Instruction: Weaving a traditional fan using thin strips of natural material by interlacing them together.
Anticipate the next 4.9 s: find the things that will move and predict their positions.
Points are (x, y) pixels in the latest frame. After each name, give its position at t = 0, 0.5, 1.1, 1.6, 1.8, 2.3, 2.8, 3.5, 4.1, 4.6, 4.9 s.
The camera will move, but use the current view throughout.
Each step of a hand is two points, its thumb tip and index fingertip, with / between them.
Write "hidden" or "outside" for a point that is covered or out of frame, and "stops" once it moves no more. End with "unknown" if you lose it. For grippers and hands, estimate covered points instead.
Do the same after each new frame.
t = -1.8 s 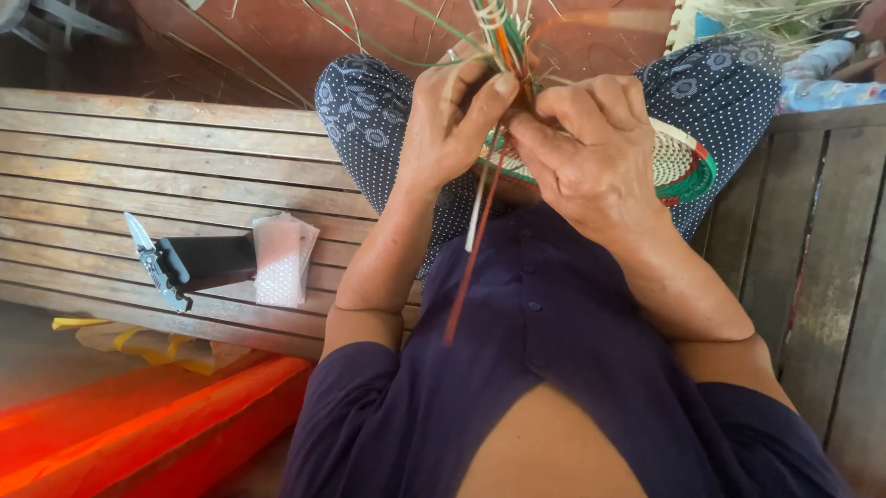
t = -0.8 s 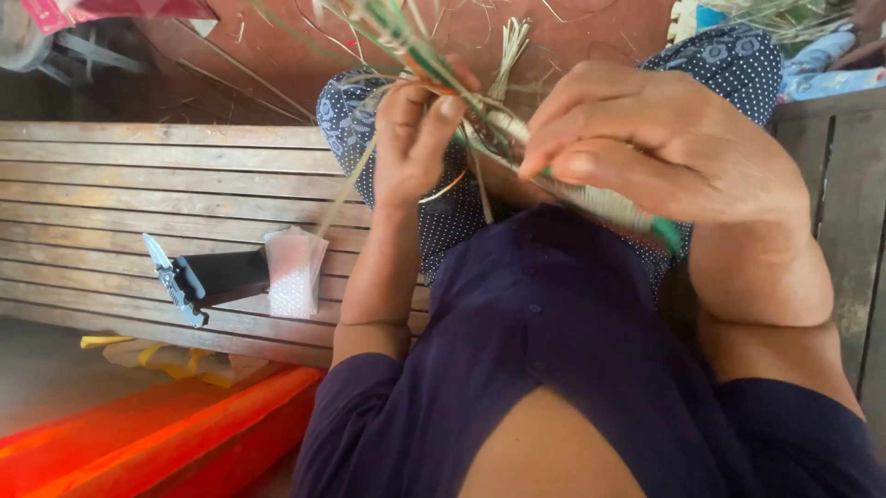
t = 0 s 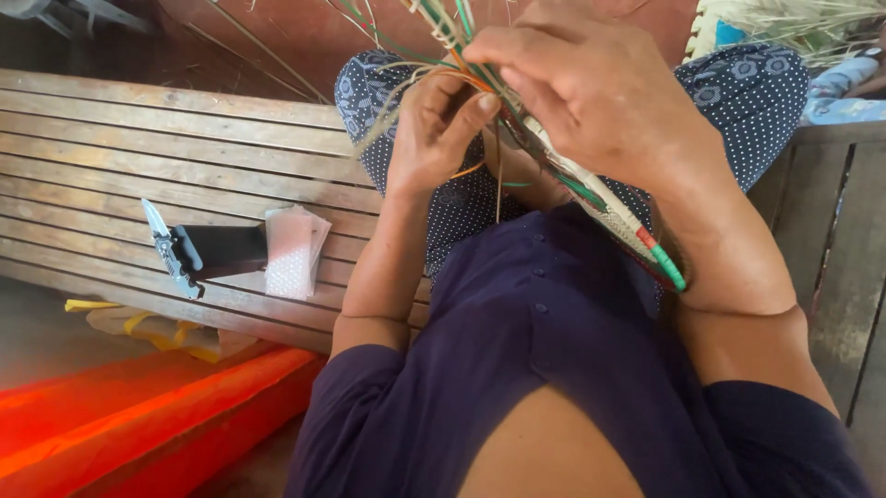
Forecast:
round woven fan with green rim and loose strips: (561, 169) (558, 165) (562, 172) (567, 179) (566, 181) (572, 171) (526, 110) (521, 132) (520, 136) (527, 139) (532, 142)
left hand: (492, 95)/(496, 84) (494, 91)/(497, 95) (496, 83)/(514, 71) (504, 91)/(519, 72) (504, 97)/(519, 78) (516, 95)/(501, 105) unknown
right hand: (506, 71)/(473, 61) (499, 81)/(508, 95) (520, 119)/(533, 114) (526, 124)/(541, 120) (518, 128)/(535, 135) (510, 73)/(502, 72) (579, 8)/(585, 13) (513, 71)/(544, 6) (529, 53)/(522, 44) (529, 59)/(530, 61) (550, 4)/(525, 5)

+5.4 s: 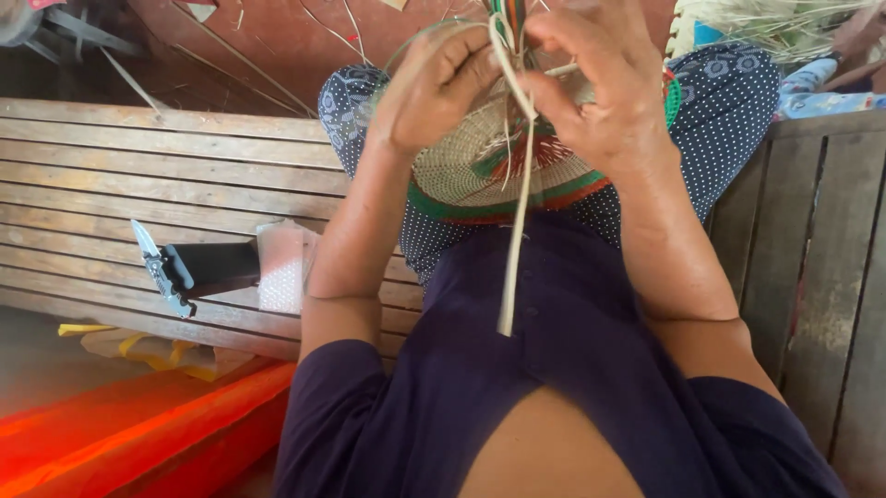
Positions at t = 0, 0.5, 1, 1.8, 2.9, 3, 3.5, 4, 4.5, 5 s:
round woven fan with green rim and loose strips: (533, 145) (537, 143) (539, 142) (536, 154) (551, 156) (553, 154) (552, 154) (564, 153) stops
left hand: (507, 51)/(500, 74) (502, 47)/(473, 84) (509, 68)/(493, 84) (480, 103)/(486, 90) (491, 66)/(512, 60) (495, 65)/(509, 74) (499, 59)/(513, 64) (512, 65)/(502, 87) (505, 67)/(503, 81) (501, 60)/(497, 94)
right hand: (518, 63)/(537, 29) (523, 93)/(510, 99) (524, 47)/(502, 58) (567, 116)/(563, 119) (517, 107)/(537, 40) (514, 110)/(534, 21) (530, 83)/(520, 95) (514, 55)/(522, 47) (517, 54)/(509, 43) (527, 89)/(521, 98)

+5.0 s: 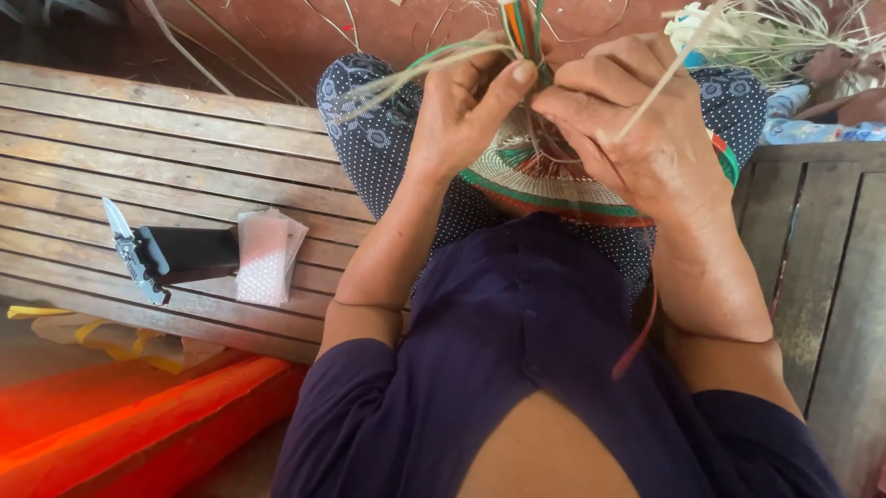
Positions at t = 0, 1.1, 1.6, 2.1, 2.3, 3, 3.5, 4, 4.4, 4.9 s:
round woven fan with green rim and loose strips: (574, 162) (540, 168) (540, 172) (546, 173) (540, 166) (527, 179) (530, 188) (518, 145) (527, 138) (534, 144)
left hand: (524, 62)/(513, 96) (472, 118)/(478, 109) (476, 96)/(460, 115) (477, 96)/(489, 101) (479, 94)/(493, 77) (455, 105)/(466, 96) (448, 92)/(456, 88) (531, 27)/(511, 56) (556, 23)/(537, 57) (565, 25)/(564, 45)
right hand: (544, 93)/(537, 101) (491, 127)/(498, 106) (493, 114)/(453, 65) (482, 103)/(469, 103) (501, 105)/(487, 124) (466, 85)/(471, 84) (469, 110)/(464, 120) (534, 58)/(544, 59) (556, 57)/(573, 36) (603, 37)/(589, 22)

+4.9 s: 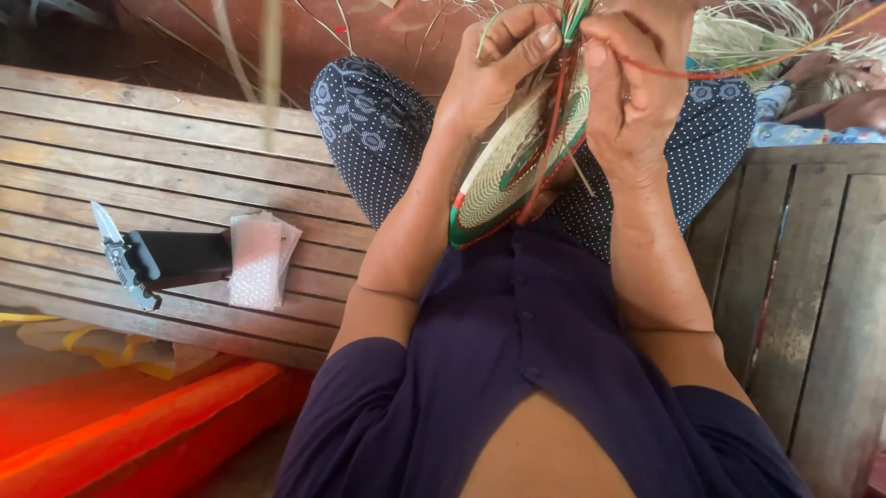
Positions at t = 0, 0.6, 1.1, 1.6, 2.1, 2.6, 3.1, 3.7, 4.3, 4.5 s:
round woven fan with green rim and loose strips: (529, 149) (531, 149) (528, 150) (529, 149) (540, 153) (549, 155) (543, 148) (544, 153) stops
left hand: (558, 32)/(557, 51) (566, 40)/(587, 34) (573, 43)/(560, 67) (569, 48)/(574, 44) (561, 55)/(558, 69) (551, 52)/(526, 75) (539, 34)/(520, 58) (532, 48)/(521, 75) (539, 64)/(528, 82) (526, 65)/(510, 89)
right hand: (597, 44)/(582, 28) (615, 37)/(607, 20) (584, 37)/(584, 30) (550, 77)/(549, 82) (569, 81)/(562, 73) (574, 30)/(563, 27) (586, 48)/(582, 38) (528, 99)/(524, 100) (553, 60)/(544, 60) (552, 42)/(539, 45)

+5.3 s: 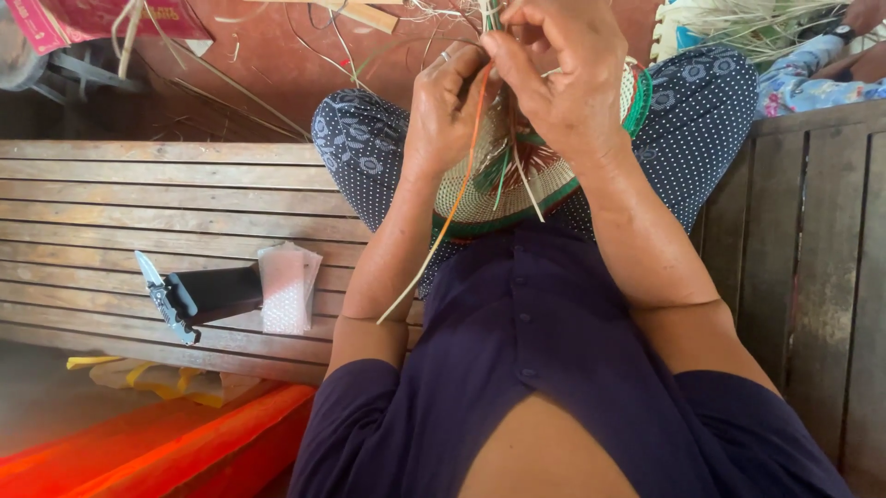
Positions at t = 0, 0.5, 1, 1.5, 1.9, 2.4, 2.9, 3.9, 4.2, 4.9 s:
round woven fan with green rim and loose strips: (526, 149) (530, 147) (533, 150) (531, 151) (530, 151) (528, 150) (530, 151) (539, 150) (540, 142) (509, 167)
left hand: (497, 65)/(492, 82) (490, 55)/(466, 90) (492, 63)/(469, 96) (494, 61)/(463, 95) (493, 59)/(476, 92) (491, 58)/(464, 89) (496, 61)/(477, 87) (498, 61)/(475, 90) (489, 54)/(481, 80) (434, 105)/(437, 91)
right hand: (496, 30)/(511, 33) (495, 120)/(503, 130) (518, 94)/(527, 64) (521, 105)/(531, 67) (505, 95)/(529, 53) (504, 62)/(499, 62) (501, 53)/(511, 43) (507, 8)/(510, 36) (521, 34)/(559, 46) (535, 164)/(522, 154)

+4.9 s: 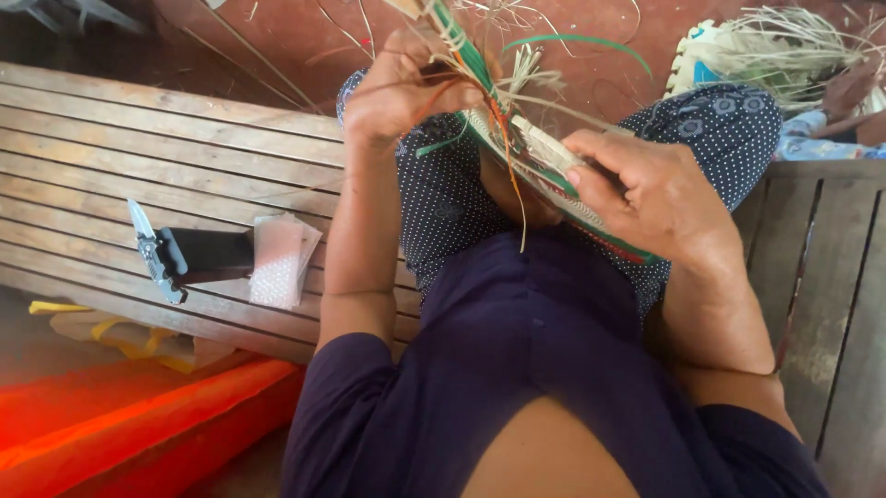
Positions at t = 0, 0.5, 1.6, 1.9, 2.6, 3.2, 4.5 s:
round woven fan with green rim and loose strips: (551, 169) (562, 171) (562, 174) (560, 174) (518, 166) (556, 146) (557, 150)
left hand: (488, 95)/(492, 81) (522, 75)/(525, 98) (510, 75)/(518, 89) (508, 76)/(517, 75) (445, 67)/(433, 87) (520, 56)/(527, 51) (587, 50)/(587, 65)
right hand: (577, 170)/(564, 158) (563, 124)/(559, 107) (524, 87)/(529, 85) (532, 90)/(522, 103) (470, 151)/(478, 151) (576, 117)/(563, 122) (568, 65)/(599, 31)

